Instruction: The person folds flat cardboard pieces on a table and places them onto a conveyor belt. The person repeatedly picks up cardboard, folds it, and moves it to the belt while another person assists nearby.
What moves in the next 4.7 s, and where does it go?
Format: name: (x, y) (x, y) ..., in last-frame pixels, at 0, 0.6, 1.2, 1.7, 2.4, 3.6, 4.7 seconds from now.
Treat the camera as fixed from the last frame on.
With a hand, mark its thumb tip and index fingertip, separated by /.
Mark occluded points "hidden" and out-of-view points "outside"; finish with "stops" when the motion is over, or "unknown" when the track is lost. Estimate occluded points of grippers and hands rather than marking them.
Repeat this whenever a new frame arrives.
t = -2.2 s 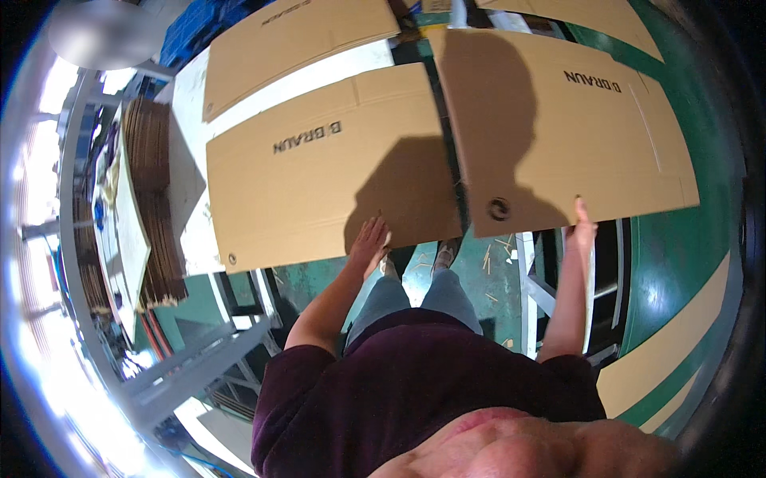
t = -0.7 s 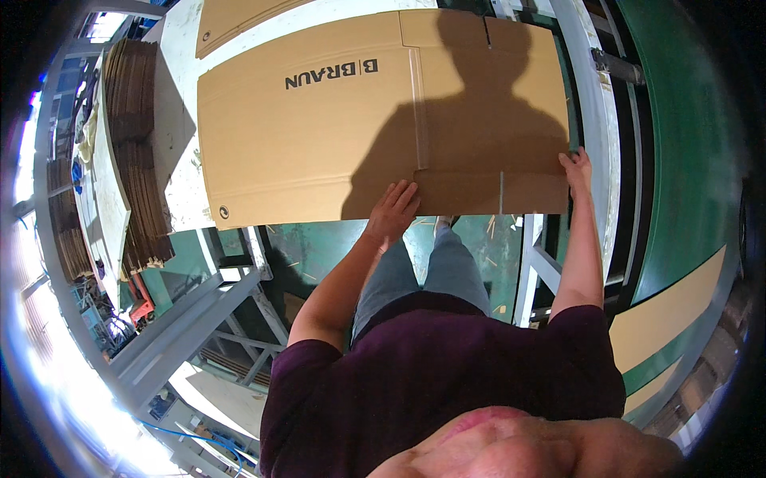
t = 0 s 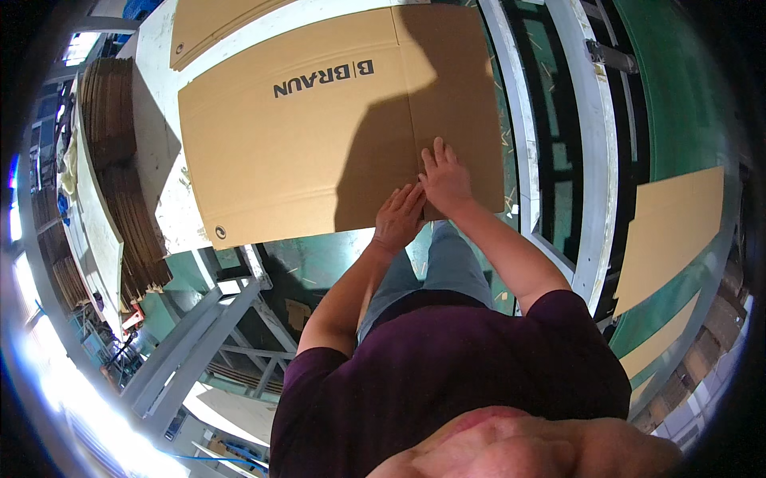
stack of folded B|Braun cardboard boxes: (203, 184) (203, 184) (203, 184) (203, 184) (203, 184) hidden (360, 119)
flat B|Braun cardboard box blank: (345, 125) (371, 113) (371, 113) (371, 113) hidden hidden hidden
flat B|Braun cardboard box blank: (670, 233) (670, 233) (728, 181) (575, 74) (415, 119) (390, 125) hidden
left hand: (424, 219)/(424, 193) (412, 222)/(411, 196) (403, 220)/(411, 193) (412, 220)/(415, 191) (427, 211)/(425, 192) (427, 225)/(430, 209) (313, 188)/(289, 168)
right hand: (423, 176)/(429, 151) (627, 241)/(646, 235) (727, 253)/(735, 247) (631, 142)/(627, 143) (416, 214)/(411, 204) (572, 151)/(582, 137) (473, 110)/(500, 82)

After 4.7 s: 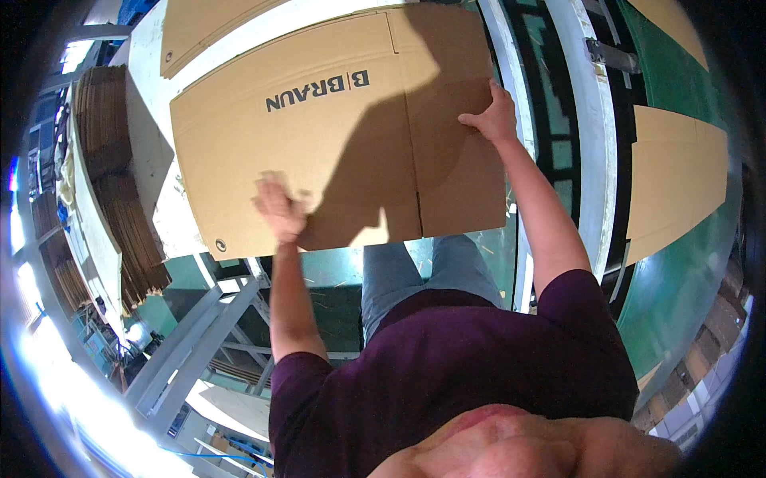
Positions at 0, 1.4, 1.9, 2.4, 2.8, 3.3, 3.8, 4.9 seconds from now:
stack of folded B|Braun cardboard boxes: (341, 134) (344, 132) (333, 140) (324, 159) (325, 92) (323, 107) (330, 144) (334, 138)
left hand: (303, 200)/(278, 182) (175, 192)/(186, 213) (184, 176)/(189, 185) (202, 207)/(210, 213) (146, 260)/(151, 240) (174, 236)/(174, 228) (279, 188)/(255, 173) (422, 239)/(424, 212)
right hand: (460, 114)/(488, 84) (451, 91)/(487, 68) (453, 81)/(477, 71) (469, 98)/(480, 84) (566, 119)/(579, 77) (522, 136)/(532, 101) (457, 119)/(477, 110) (489, 61)/(483, 68)

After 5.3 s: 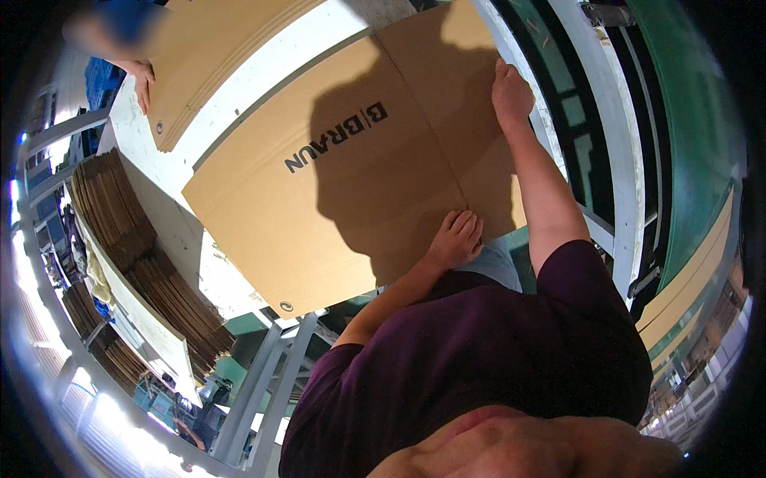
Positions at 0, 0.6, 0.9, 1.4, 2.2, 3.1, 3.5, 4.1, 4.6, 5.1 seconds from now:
stack of folded B|Braun cardboard boxes: (365, 161) (367, 160) (378, 152) stops
flat B|Braun cardboard box blank: hidden (686, 301) (686, 301) (686, 301) (684, 285) (703, 226) (716, 248) (647, 133) (441, 247) (353, 233)
left hand: (480, 245)/(481, 220) (468, 240)/(467, 215) (462, 241)/(461, 215) (428, 228)/(425, 200) (425, 222)/(423, 196) (452, 231)/(451, 206) (455, 233)/(452, 208) (460, 237)/(459, 212) (474, 229)/(473, 213) (421, 308)/(424, 301)
right hand: (499, 61)/(504, 72) (491, 120)/(501, 115) (503, 124)/(511, 121) (635, 295)/(632, 294) (652, 257)/(652, 259) (657, 234)/(663, 229) unknown

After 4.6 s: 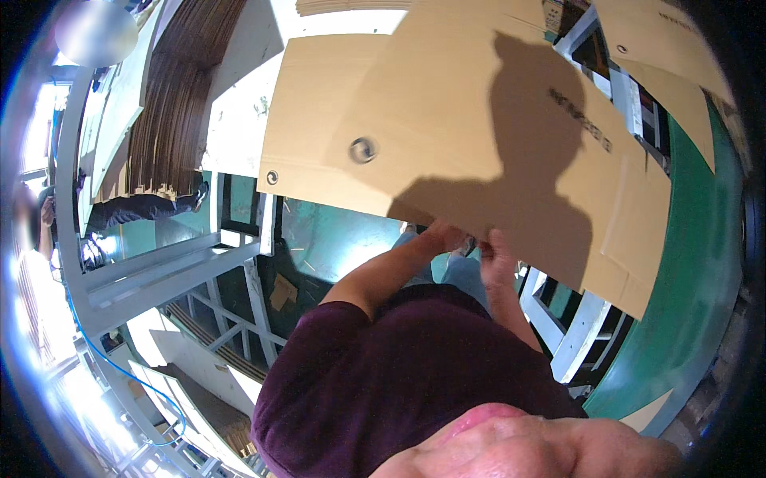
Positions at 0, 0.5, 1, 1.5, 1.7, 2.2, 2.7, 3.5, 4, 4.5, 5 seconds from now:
stack of folded B|Braun cardboard boxes: (293, 119) (293, 119) hidden hidden hidden hidden hidden (438, 132) (439, 140) (432, 137) (443, 127)
flat B|Braun cardboard box blank: (491, 143) (409, 136) (438, 136) (486, 146) (496, 155) (488, 148) (471, 130) hidden hidden hidden hidden
left hand: (470, 231)/(477, 218) (382, 270)/(388, 266) (329, 130)/(309, 112) (471, 251)/(481, 234) (470, 249)/(479, 231) (478, 242)/(484, 222) (470, 241)/(478, 209) (246, 114)/(254, 124) (243, 109)/(237, 138) (255, 102)/(247, 119) (399, 158)/(404, 136)
right hand: (494, 233)/(498, 225) (389, 232)/(387, 232) (405, 235)/(398, 238) (546, 263)/(547, 255) (592, 258)/(595, 255) (490, 234)/(491, 218) (507, 202)/(521, 182) (549, 131)/(554, 131) (536, 136)/(556, 135) (537, 135)/(557, 133) (535, 129)/(558, 132)

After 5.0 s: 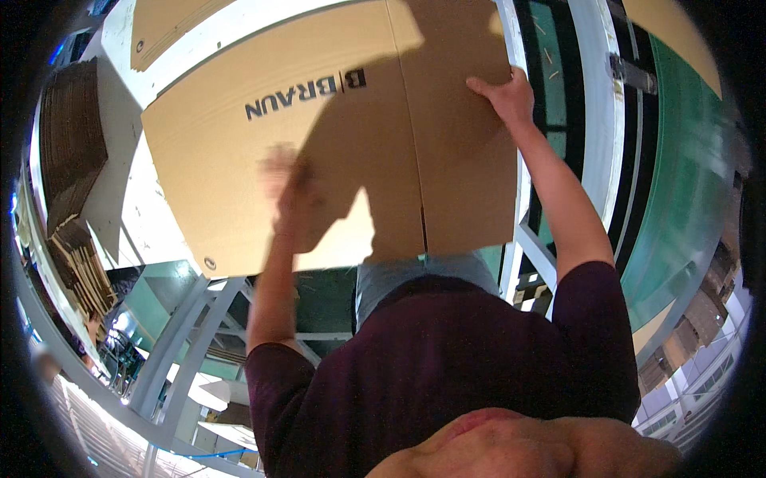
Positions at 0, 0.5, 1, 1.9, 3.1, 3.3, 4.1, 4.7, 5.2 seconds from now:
stack of folded B|Braun cardboard boxes: (341, 137) (337, 144) (331, 154) (328, 120) stops
flat B|Braun cardboard box blank: hidden hidden hidden (609, 354) (609, 354) (609, 354) (609, 354) (645, 338) (653, 211)
left hand: (311, 184)/(304, 159) (421, 245)/(417, 227) (425, 244)/(425, 226) (416, 235)/(422, 210) (402, 223)/(406, 202) (402, 221)/(411, 199) (380, 201)/(380, 198) (380, 210)/(378, 183) (379, 213)/(382, 192)
right hand: (470, 83)/(503, 70) (476, 106)/(495, 81) (479, 166)/(503, 157) (475, 191)/(500, 177) (473, 221)/(480, 207) (502, 227)/(506, 221) (550, 336)/(549, 330) (604, 260)/(603, 255) (596, 209)/(612, 200)

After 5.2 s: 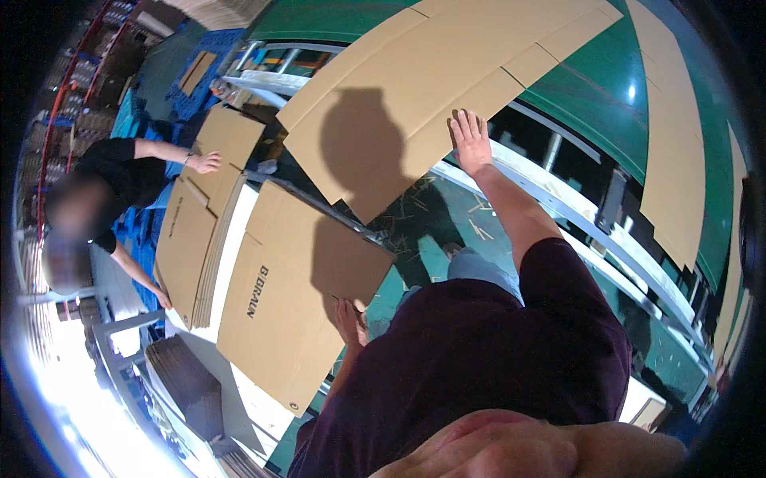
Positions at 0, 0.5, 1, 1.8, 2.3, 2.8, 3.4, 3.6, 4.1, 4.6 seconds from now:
stack of folded B|Braun cardboard boxes: (293, 293) (293, 293) (293, 293) (293, 293) (293, 293) hidden hidden hidden (308, 290) (304, 290)
flat B|Braun cardboard box blank: (431, 90) (410, 36) (355, 56) (267, 313) (276, 305) (294, 278) (262, 300) (265, 298) hidden hidden
left hand: (363, 312)/(347, 300) (372, 318)/(355, 304) (371, 313)/(356, 301) (379, 304)/(376, 298) (360, 331)/(356, 327) (377, 298)/(372, 294) (378, 301)/(372, 295) (363, 310)/(351, 303) (252, 371)/(259, 374) (242, 377)/(258, 386)
right hand: (466, 141)/(460, 120) (456, 51)/(460, 54) (413, 72)/(413, 71) (355, 309)/(351, 306) (370, 326)/(380, 331) (395, 147)/(393, 131) (344, 267)/(329, 251) (336, 241)/(326, 216) (324, 206)/(330, 187) (322, 223)/(333, 197)

